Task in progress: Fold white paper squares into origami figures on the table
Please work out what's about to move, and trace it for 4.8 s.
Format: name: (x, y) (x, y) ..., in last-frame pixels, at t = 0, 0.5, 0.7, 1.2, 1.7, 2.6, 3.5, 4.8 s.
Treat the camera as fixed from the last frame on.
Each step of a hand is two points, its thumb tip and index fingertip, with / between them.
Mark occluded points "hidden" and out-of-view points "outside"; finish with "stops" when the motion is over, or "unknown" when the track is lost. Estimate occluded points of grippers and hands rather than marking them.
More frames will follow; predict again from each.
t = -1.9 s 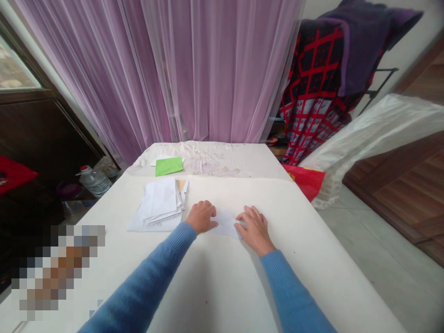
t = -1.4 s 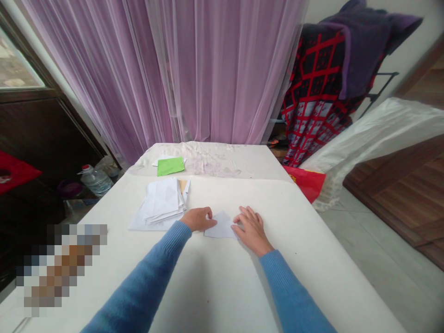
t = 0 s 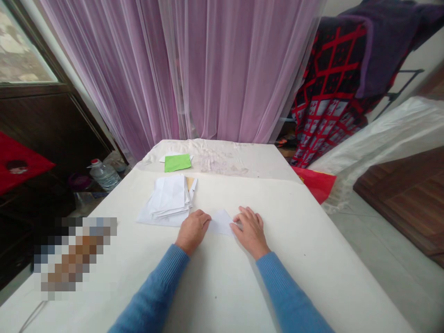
left hand: (208, 220)/(211, 222) (206, 222)/(214, 220) (206, 222)/(214, 218) (202, 225)/(211, 220) (198, 227)/(208, 222) (201, 225)/(213, 217) (200, 227)/(213, 217) (208, 223)/(209, 224)
right hand: (234, 225)/(234, 223) (233, 225)/(232, 224) (233, 224)/(231, 223) (237, 228)/(230, 222) (239, 231)/(234, 224) (232, 232)/(231, 222) (229, 236)/(230, 220) (237, 226)/(233, 224)

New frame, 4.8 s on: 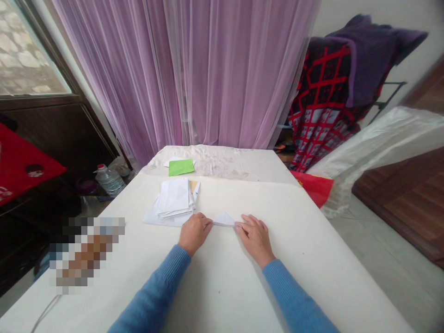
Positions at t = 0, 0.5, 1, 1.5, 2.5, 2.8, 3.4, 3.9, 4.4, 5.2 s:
left hand: (211, 224)/(212, 225) (210, 220)/(208, 222) (210, 221)/(215, 219) (208, 224)/(213, 222) (223, 233)/(220, 219) (218, 232)/(219, 219) (216, 234)/(214, 219) (221, 236)/(224, 221) (218, 237)/(221, 223) (217, 230)/(215, 223)
right hand: (239, 227)/(235, 225) (239, 221)/(238, 224) (223, 231)/(221, 220) (233, 229)/(233, 218) (229, 232)/(228, 218) (224, 233)/(222, 220) (229, 235)/(233, 221) (230, 237)/(233, 223) (229, 241)/(231, 226) (238, 226)/(239, 223)

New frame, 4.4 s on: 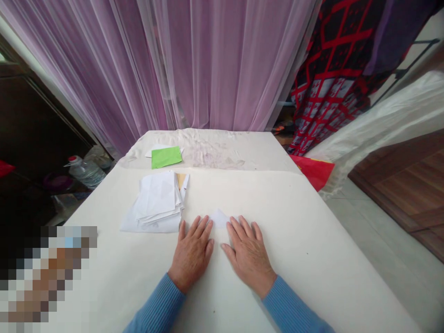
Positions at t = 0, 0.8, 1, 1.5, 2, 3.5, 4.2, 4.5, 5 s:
left hand: (210, 240)/(213, 223) (209, 232)/(207, 224) (208, 228)/(206, 227) (205, 228)/(206, 219) (207, 228)/(209, 215) (201, 228)/(209, 212) (206, 229)/(217, 228) (209, 237)/(223, 234) (215, 241)/(225, 233)
right hand: (223, 244)/(225, 225) (233, 226)/(234, 221) (231, 225)/(231, 217) (231, 223)/(228, 221) (231, 220)/(225, 220) (233, 223)/(231, 226) (233, 230)/(226, 229) (236, 228)/(229, 225) (231, 233)/(231, 231)

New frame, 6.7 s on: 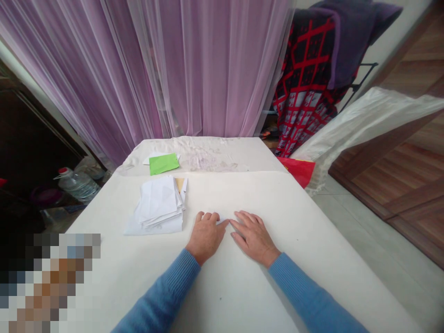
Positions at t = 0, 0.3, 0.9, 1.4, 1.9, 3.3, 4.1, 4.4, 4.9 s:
left hand: (224, 228)/(229, 222) (224, 229)/(227, 221) (204, 226)/(195, 219) (205, 224)/(201, 223) (206, 224)/(205, 228) (209, 234)/(208, 227) (209, 229)/(208, 224) (210, 227)/(207, 224) (209, 220)/(206, 224)

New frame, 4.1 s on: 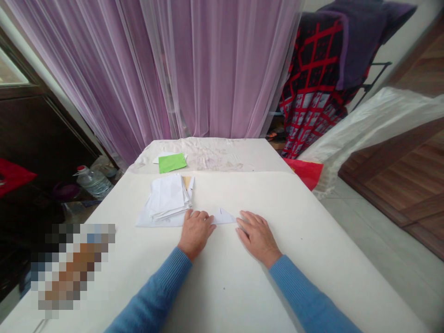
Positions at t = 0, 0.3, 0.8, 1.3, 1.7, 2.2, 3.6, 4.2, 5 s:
left hand: (214, 224)/(213, 220) (215, 223)/(212, 220) (215, 216)/(211, 220) (218, 210)/(214, 203) (219, 216)/(221, 205) (216, 212)/(218, 206) (217, 211)/(219, 222) (216, 214)/(215, 206) (220, 222)/(226, 217)
right hand: (239, 227)/(235, 221) (238, 225)/(234, 220) (233, 218)/(229, 218) (234, 214)/(231, 219) (233, 214)/(229, 212) (230, 215)/(227, 211) (227, 215)/(228, 221) (230, 212)/(228, 206) (227, 217)/(223, 206)

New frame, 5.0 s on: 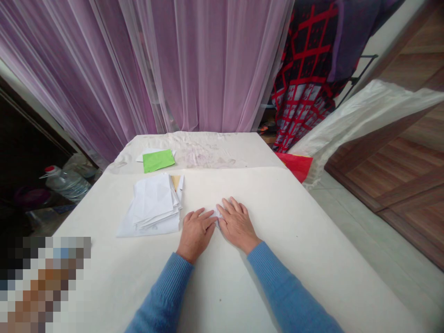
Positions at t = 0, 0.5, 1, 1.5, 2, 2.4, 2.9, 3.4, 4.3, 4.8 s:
left hand: (213, 224)/(219, 218) (209, 221)/(215, 219) (216, 220)/(220, 211) (221, 228)/(220, 210) (220, 224)/(220, 207) (224, 230)/(223, 212) (223, 215)/(226, 204) (215, 231)/(220, 217) (215, 236)/(220, 224) (216, 237)/(222, 225)
right hand: (221, 219)/(216, 206) (220, 229)/(217, 213) (223, 242)/(218, 223) (233, 226)/(229, 216) (228, 226)/(226, 211) (230, 227)/(226, 215) (229, 226)/(225, 215) (230, 225)/(226, 214) (221, 220)/(214, 209) (221, 213)/(215, 203)

